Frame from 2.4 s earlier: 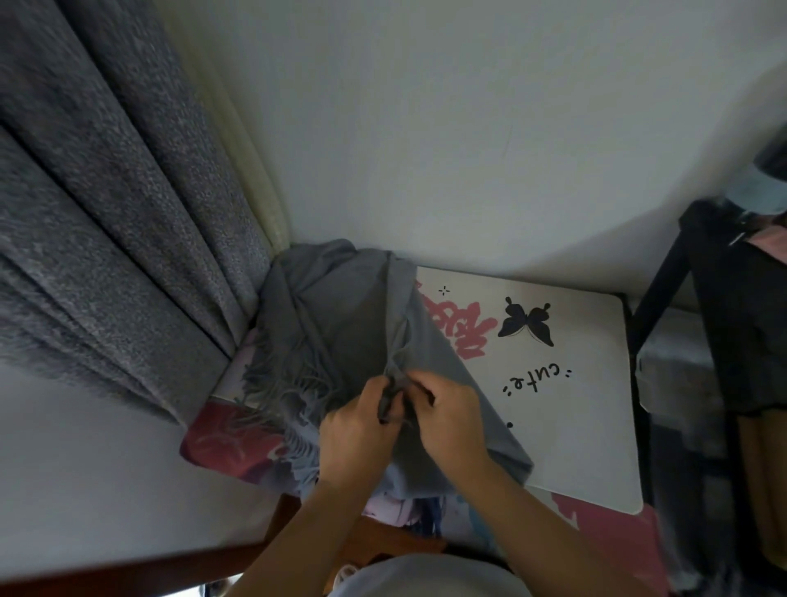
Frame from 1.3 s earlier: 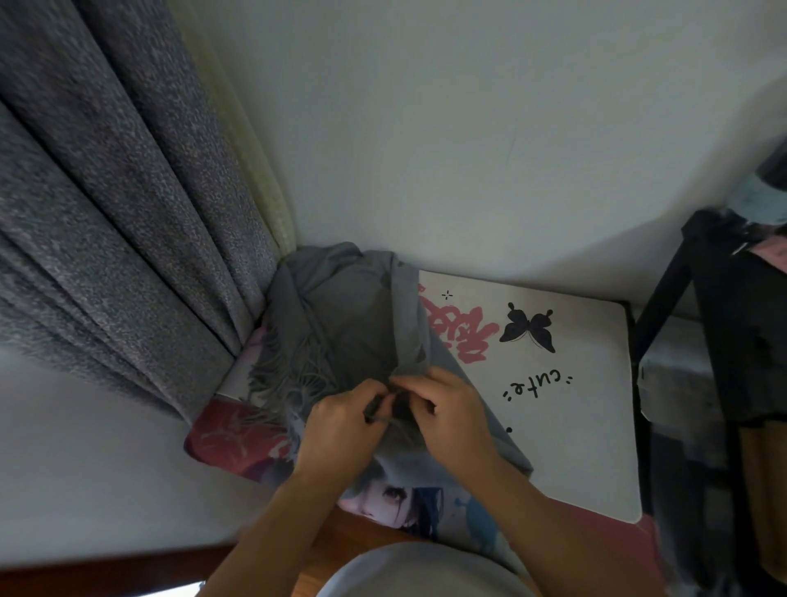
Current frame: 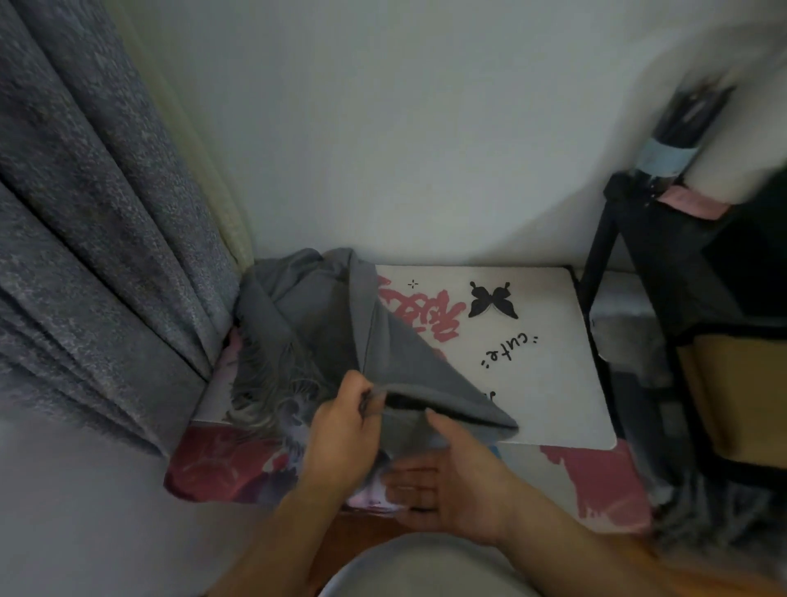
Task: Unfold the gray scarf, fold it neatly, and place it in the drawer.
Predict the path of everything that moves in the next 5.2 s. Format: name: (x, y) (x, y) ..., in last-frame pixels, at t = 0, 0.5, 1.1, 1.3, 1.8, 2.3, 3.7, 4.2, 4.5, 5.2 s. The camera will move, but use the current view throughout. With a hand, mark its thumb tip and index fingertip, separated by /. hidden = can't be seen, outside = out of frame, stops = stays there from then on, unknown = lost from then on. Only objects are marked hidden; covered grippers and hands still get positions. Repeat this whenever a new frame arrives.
gray fringed scarf: (344, 345) (315, 386) (319, 434) (330, 374) hidden hidden (388, 501) (384, 194) (378, 249) (385, 391)
left hand: (379, 392)/(369, 405) (345, 429)/(337, 439) (244, 279)/(234, 282) (92, 93)/(82, 99) unknown
right hand: (421, 413)/(388, 472) (395, 503)/(394, 499) (479, 505)/(497, 518) (642, 388)/(647, 384) unknown

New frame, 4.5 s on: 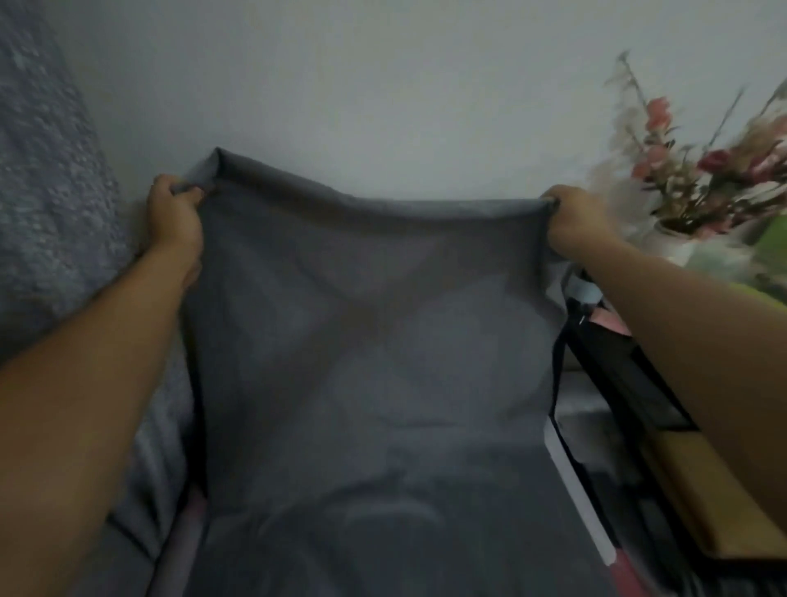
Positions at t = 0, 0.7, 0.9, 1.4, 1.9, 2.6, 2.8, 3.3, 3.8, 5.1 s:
gray fringed scarf: (381, 400) (386, 548) (389, 542) (387, 555) (393, 513) (397, 477) (404, 503) (408, 511) (409, 511) (381, 521)
left hand: (203, 194)/(190, 193) (221, 508)/(219, 492) (193, 453)/(205, 443) (197, 533)/(198, 556) (286, 413)/(273, 394) (291, 391)/(282, 370) (307, 450)/(280, 429) outside outside outside
right hand: (562, 219)/(543, 214) (529, 466)/(524, 463) (538, 398)/(522, 384) (566, 540)/(551, 529) (476, 407)/(471, 380) (488, 373)/(494, 357) (468, 428)/(471, 402) outside/(448, 570) outside/(450, 596) outside

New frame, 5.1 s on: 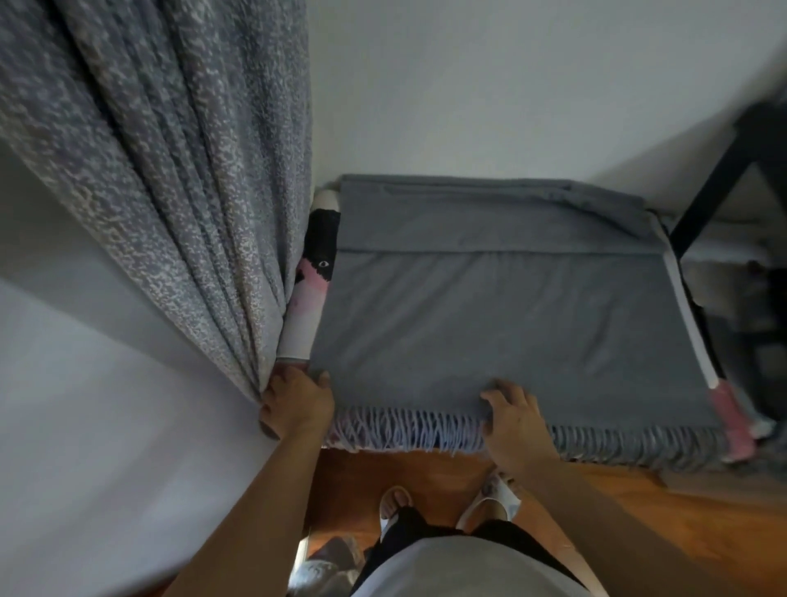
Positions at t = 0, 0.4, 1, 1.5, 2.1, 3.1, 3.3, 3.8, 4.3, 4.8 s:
gray fringed scarf: (498, 308) (483, 307) (503, 308) (506, 306) (507, 305) (510, 304) (522, 305) (514, 307) stops
left hand: (321, 374)/(291, 378) (329, 385)/(315, 383) (310, 385)/(302, 390) (491, 424)/(489, 402) (481, 410)/(485, 410) (491, 374)/(499, 383) (501, 375)/(500, 370) (466, 378)/(454, 365) (476, 412)/(474, 380) (481, 411)/(486, 416)
right hand: (481, 418)/(482, 389) (615, 434)/(620, 418) (724, 413)/(734, 411) (548, 428)/(547, 411) (557, 411)/(554, 412) (568, 377)/(564, 381) (583, 378)/(580, 384) (586, 391)/(585, 381) (551, 415)/(553, 393) (586, 411)/(589, 413)

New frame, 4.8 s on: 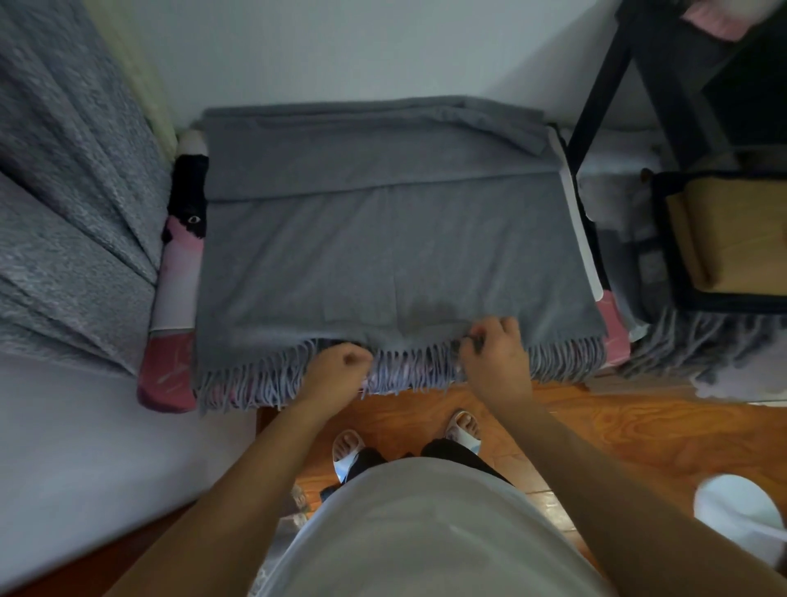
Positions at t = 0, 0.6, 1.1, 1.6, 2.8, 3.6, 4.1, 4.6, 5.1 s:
left hand: (365, 355)/(373, 359) (369, 335)/(364, 341) (356, 325)/(344, 329) (298, 362)/(281, 345) (328, 333)/(330, 317) (256, 377)/(220, 345) (376, 377)/(361, 331) (446, 351)/(432, 321) (438, 323)/(446, 320)
right hand: (469, 340)/(473, 340) (444, 323)/(449, 333) (439, 309)/(445, 315) (436, 327)/(447, 335) (369, 316)/(376, 311) (400, 336)/(403, 347) (397, 334)/(411, 349) (560, 322)/(593, 307) (581, 324)/(602, 308)

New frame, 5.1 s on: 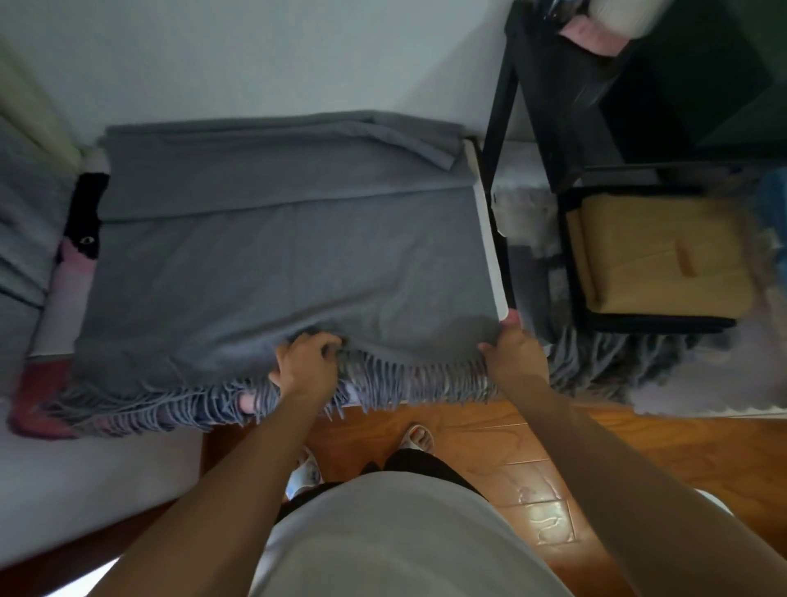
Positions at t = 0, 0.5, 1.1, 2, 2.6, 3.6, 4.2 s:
gray fringed scarf: (289, 259) (299, 258) (297, 255) (299, 257) (300, 264) (269, 267) (109, 11)
left hand: (328, 346)/(340, 342) (348, 356)/(355, 348) (337, 338)/(340, 340) (339, 384)/(337, 342) (265, 360)/(247, 335) (100, 338)/(130, 352) outside
right hand: (481, 344)/(505, 327) (507, 297)/(513, 305) (491, 298)/(490, 289) (490, 315)/(490, 320) (484, 329)/(475, 343) (416, 318)/(425, 321) outside

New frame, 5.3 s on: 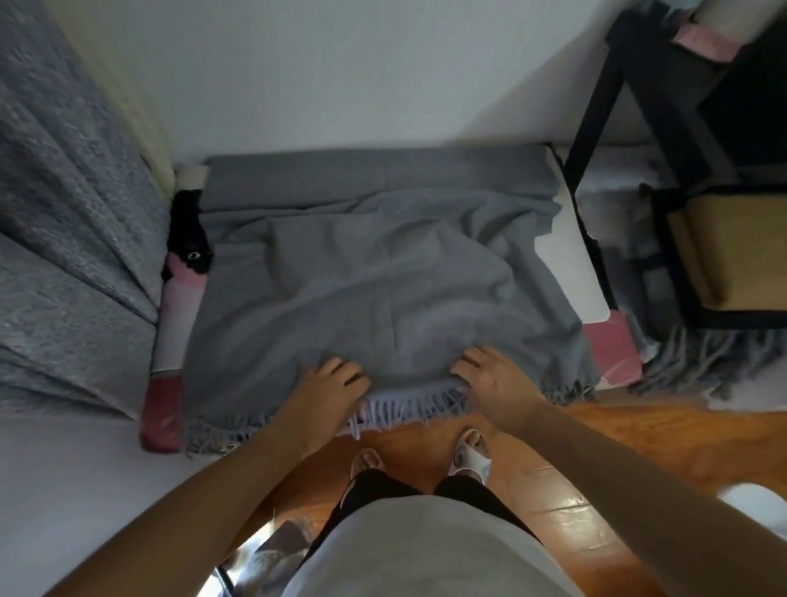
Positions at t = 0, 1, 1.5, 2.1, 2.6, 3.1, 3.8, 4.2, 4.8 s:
gray fringed scarf: (381, 283) (378, 265) (367, 285) hidden hidden hidden hidden outside (563, 397)
left hand: (356, 402)/(362, 390) (292, 394)/(307, 367) (289, 388)/(295, 365) unknown
right hand: (459, 388)/(454, 374) (490, 368)/(476, 337) (507, 353)/(494, 333) unknown

